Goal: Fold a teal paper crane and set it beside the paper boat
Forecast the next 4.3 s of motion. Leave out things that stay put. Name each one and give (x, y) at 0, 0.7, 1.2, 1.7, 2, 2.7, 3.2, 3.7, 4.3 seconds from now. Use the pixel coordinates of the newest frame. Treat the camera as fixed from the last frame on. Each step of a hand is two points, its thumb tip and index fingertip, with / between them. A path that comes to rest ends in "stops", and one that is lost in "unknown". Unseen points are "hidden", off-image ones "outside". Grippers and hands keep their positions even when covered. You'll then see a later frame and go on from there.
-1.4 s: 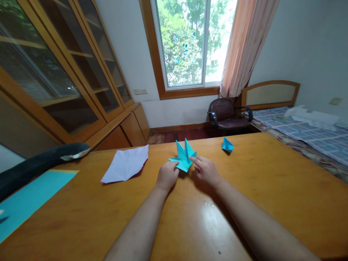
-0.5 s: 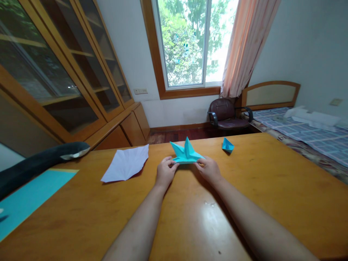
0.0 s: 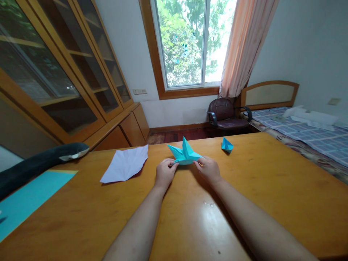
left hand: (178, 163)/(177, 165) (183, 166)/(183, 160) (186, 168)/(187, 157) (185, 169)/(188, 160) (185, 169)/(187, 162) (182, 167)/(184, 161) (182, 166)/(182, 166) (180, 168)/(182, 167) (165, 156)/(159, 150)
right hand: (195, 161)/(198, 166) (196, 161)/(196, 162) (192, 164)/(193, 162) (193, 167)/(191, 162) (197, 164)/(194, 161) (196, 163)/(195, 165) (196, 163)/(192, 159) (194, 166)/(190, 169) (199, 163)/(194, 167)

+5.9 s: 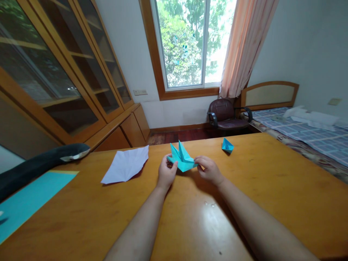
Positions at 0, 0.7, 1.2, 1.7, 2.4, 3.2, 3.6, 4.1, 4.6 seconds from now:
teal paper crane: (183, 160) (188, 157) (187, 158) (189, 157) (188, 158) (186, 160) (184, 162) (185, 166) (190, 162)
left hand: (177, 161)/(173, 156) (186, 167)/(180, 162) (186, 167)/(185, 167) (186, 168)/(188, 169) (186, 167)/(187, 167) (179, 164)/(179, 166) (177, 163)/(178, 164) (186, 165)/(185, 162) (191, 171)/(191, 167)
right hand: (199, 165)/(192, 165) (192, 168)/(188, 168) (192, 166)/(189, 166) (190, 167)/(187, 168) (190, 167)/(187, 165) (186, 169)/(189, 162) (190, 167)/(188, 166) (188, 170)/(186, 166) (192, 166)/(193, 162)

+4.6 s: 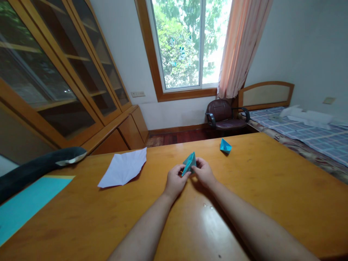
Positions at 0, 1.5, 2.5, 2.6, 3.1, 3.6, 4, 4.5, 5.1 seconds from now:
teal paper crane: (189, 164) (189, 176) (187, 175) (185, 172) (187, 173) (187, 175) (188, 176) (189, 178) (184, 170)
left hand: (190, 172)/(189, 169) (188, 171)/(188, 167) (186, 169)/(183, 166) (184, 167)/(182, 164) (185, 167)/(184, 162) (185, 168)/(184, 163) (185, 172)/(185, 163) (186, 175)/(186, 163) (183, 170)/(180, 160)
right hand: (191, 167)/(191, 163) (190, 167)/(194, 165) (188, 168)/(189, 161) (187, 171)/(189, 161) (188, 168)/(186, 160) (189, 168)/(186, 162) (189, 169)/(190, 168) (189, 170)/(188, 169) (188, 172)/(184, 164)

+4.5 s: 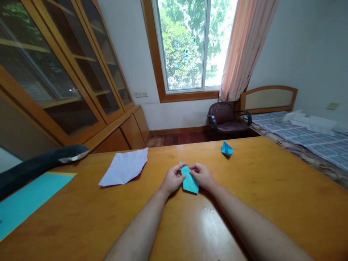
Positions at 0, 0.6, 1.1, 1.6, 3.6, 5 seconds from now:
teal paper crane: (189, 180) (184, 171) (183, 171) (183, 171) (188, 171) (188, 164)
left hand: (187, 177)/(187, 164) (183, 171)/(181, 161) (182, 172)/(180, 166) (183, 173)/(182, 170) unknown
right hand: (189, 172)/(188, 171) (189, 173)/(185, 165) (183, 182)/(184, 170) (184, 185)/(184, 170) (195, 173)/(193, 168) (192, 168)/(192, 161)

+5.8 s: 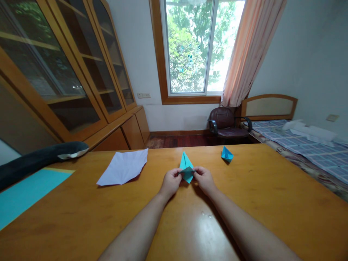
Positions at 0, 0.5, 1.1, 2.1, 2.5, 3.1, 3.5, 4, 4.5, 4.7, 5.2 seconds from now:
teal paper crane: (186, 169) (187, 171) (188, 176) (187, 175) (187, 174) (187, 176) (187, 177) (188, 178) (187, 179) (186, 178) (184, 175)
left hand: (185, 173)/(187, 173) (182, 176)/(186, 173) (185, 174)/(186, 177) (184, 173)/(181, 166) (185, 173)/(184, 171) (184, 174)/(184, 175) (184, 174)/(183, 176) (188, 176)/(188, 176) (189, 176)/(188, 177) (187, 175)/(187, 178) (187, 176)/(185, 175)
right hand: (191, 172)/(191, 173) (192, 174)/(191, 174) (192, 172)/(192, 177) (191, 172)/(191, 169) (191, 172)/(189, 168) (191, 173)/(190, 175) (192, 173)/(193, 177) (191, 173)/(191, 176) (188, 176)/(186, 170) (187, 178)/(188, 163) (187, 182)/(186, 173)

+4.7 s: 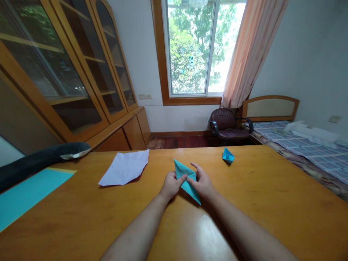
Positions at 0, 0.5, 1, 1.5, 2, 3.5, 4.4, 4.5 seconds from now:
teal paper crane: (187, 179) (185, 177) (184, 176) (184, 168) (187, 182) stops
left hand: (188, 176)/(188, 179) (188, 177)/(186, 176) (187, 176)/(184, 174) (174, 165)/(168, 160) (184, 176)/(187, 176) (184, 173)/(181, 174) stops
right hand: (188, 179)/(189, 164) (188, 183)/(186, 174) (188, 183)/(186, 179) (194, 174)/(195, 175) (194, 180)/(193, 181) (189, 179)/(188, 174) stops

